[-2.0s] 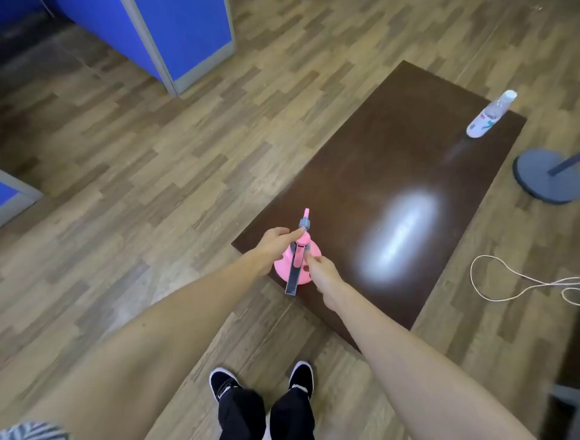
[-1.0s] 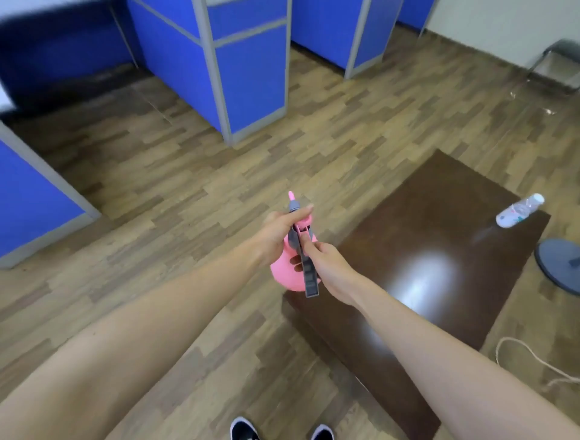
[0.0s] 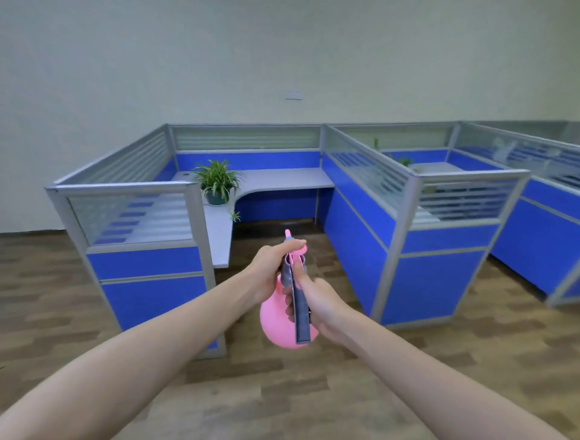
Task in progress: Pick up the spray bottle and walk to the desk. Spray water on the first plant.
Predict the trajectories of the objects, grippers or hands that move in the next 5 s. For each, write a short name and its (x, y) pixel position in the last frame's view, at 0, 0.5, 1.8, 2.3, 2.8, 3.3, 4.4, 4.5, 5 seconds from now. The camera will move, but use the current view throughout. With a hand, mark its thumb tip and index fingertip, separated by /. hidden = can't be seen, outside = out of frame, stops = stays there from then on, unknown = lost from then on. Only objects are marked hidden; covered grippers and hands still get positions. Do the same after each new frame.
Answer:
pink spray bottle: (289, 305) (267, 213) (253, 166) (249, 167) (249, 168) (252, 169) (252, 170) (252, 169) (264, 166)
left hand: (308, 247)/(305, 261) (277, 176)/(277, 192) (249, 152)/(248, 160) (238, 157)/(240, 161) (236, 161)/(239, 163) (240, 160)/(242, 163) (239, 163)/(242, 166) (242, 160)/(243, 166) (263, 155)/(264, 159)
right hand: (292, 259)/(283, 292) (268, 186)/(265, 207) (248, 156)/(251, 162) (240, 157)/(244, 163) (240, 159)/(246, 162) (242, 158)/(247, 163) (242, 159)/(249, 162) (243, 160)/(249, 163) (263, 166)/(262, 168)

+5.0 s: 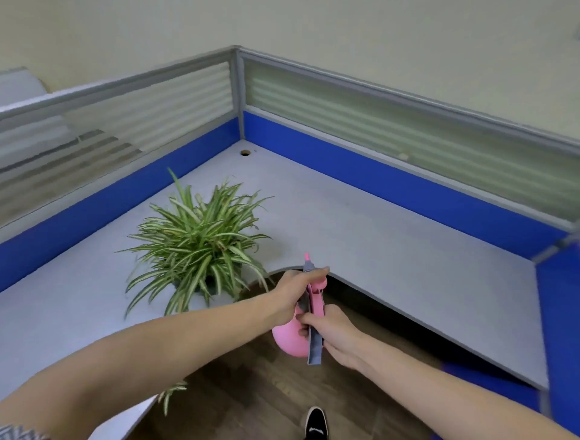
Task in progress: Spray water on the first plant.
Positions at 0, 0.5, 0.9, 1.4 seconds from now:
pink spray bottle: (302, 322) (406, 280) (433, 272) (436, 268)
left hand: (328, 272)/(323, 284) (433, 249)/(425, 257) (456, 246)/(447, 252) (459, 243)/(451, 249)
right hand: (298, 320)/(297, 316) (402, 284)/(398, 277) (429, 275)/(425, 274) (435, 271)/(432, 268)

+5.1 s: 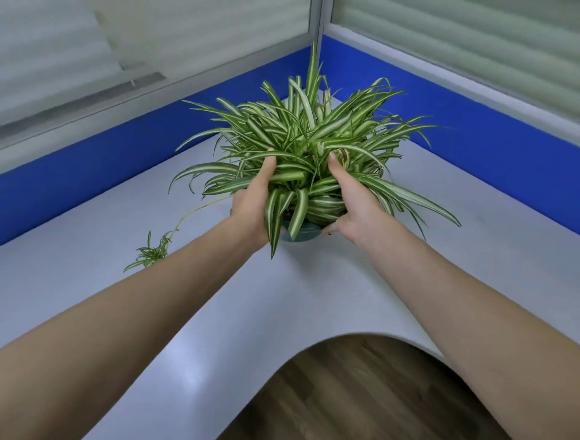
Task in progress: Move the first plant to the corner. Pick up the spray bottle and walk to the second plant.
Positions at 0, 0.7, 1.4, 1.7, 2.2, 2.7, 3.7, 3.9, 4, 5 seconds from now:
potted spider plant: (304, 161) (329, 91) (332, 50) (331, 43) (328, 38) (330, 34) (310, 83) stops
left hand: (278, 159)/(279, 179) (310, 87)/(305, 115) (319, 43)/(311, 74) (320, 28)/(308, 65) (312, 31)/(307, 60) (321, 21)/(315, 57) (393, 63)/(384, 89) (502, 116)/(493, 132) outside/(578, 166) outside
right hand: (322, 150)/(316, 175) (344, 81)/(339, 103) (344, 43)/(341, 63) (344, 35)/(341, 56) (341, 32)/(338, 48) (341, 24)/(337, 53) (463, 38)/(438, 72) outside outside outside

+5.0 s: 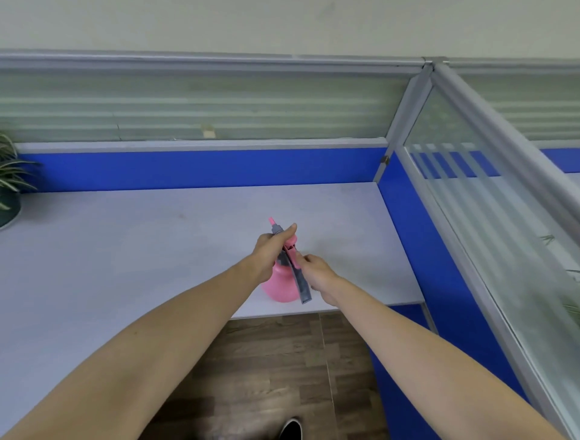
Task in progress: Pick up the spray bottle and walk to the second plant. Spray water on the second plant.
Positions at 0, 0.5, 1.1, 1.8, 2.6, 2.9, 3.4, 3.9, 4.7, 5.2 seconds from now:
pink spray bottle: (284, 272) (291, 278) outside hidden hidden hidden hidden hidden outside outside
left hand: (296, 227)/(294, 241) (307, 226)/(303, 236) (518, 417)/(486, 439) unknown
right hand: (293, 249)/(290, 268) (296, 245)/(287, 269) outside/(388, 414) unknown

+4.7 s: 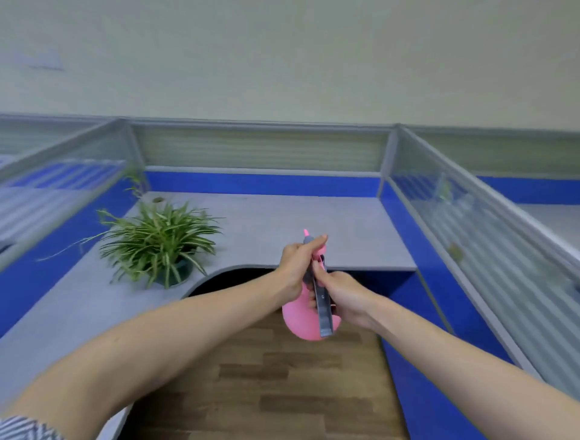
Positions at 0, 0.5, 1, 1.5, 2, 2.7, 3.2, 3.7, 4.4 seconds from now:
pink spray bottle: (311, 302) (219, 279) (198, 292) (201, 294) (204, 294) (206, 297) (204, 296) (208, 284) (207, 282)
left hand: (328, 238)/(322, 252) (220, 206)/(218, 218) (181, 224)/(183, 232) (181, 227)/(185, 234) (183, 227)/(188, 235) (182, 232)/(187, 241) (183, 229)/(187, 239) (189, 214)/(193, 228) (196, 218)/(198, 227)
right hand: (310, 260)/(303, 284) (219, 221)/(220, 241) (178, 230)/(180, 247) (180, 236)/(184, 245) (182, 235)/(186, 246) (184, 236)/(187, 249) (183, 236)/(186, 250) (187, 228)/(190, 242) (191, 223)/(192, 239)

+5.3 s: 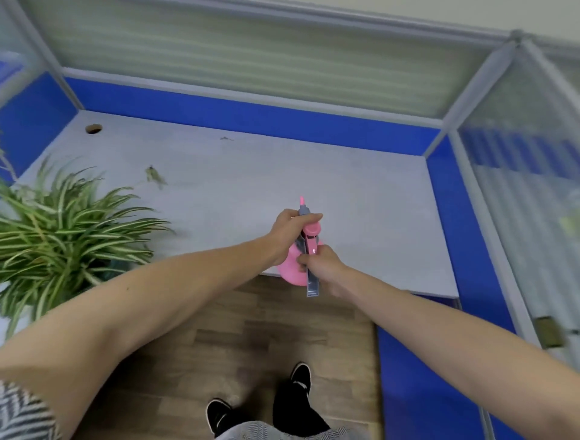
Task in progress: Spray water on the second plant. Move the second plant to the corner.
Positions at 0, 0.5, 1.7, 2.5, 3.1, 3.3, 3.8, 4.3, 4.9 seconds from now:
pink spray bottle: (301, 258) (327, 254) (337, 237) (337, 237) hidden hidden hidden hidden hidden
potted spider plant: (68, 245) (68, 245) (68, 245) (68, 245) (73, 236) (75, 228) (88, 200) (96, 165) (94, 133)
left hand: (319, 217)/(309, 220) (359, 212)/(347, 214) (214, 257)/(226, 257) (45, 260)/(69, 275) (36, 263)/(48, 280) (37, 256)/(51, 267) (48, 221)/(62, 231) (64, 170)/(78, 181) (53, 128)/(68, 141)
right hand: (302, 262)/(297, 258) (342, 252)/(340, 250) (225, 249)/(232, 245) (38, 259)/(95, 260) (24, 245)/(81, 245) (37, 236)/(87, 240) (61, 205)/(96, 215) (77, 159)/(98, 173) (69, 121)/(92, 137)

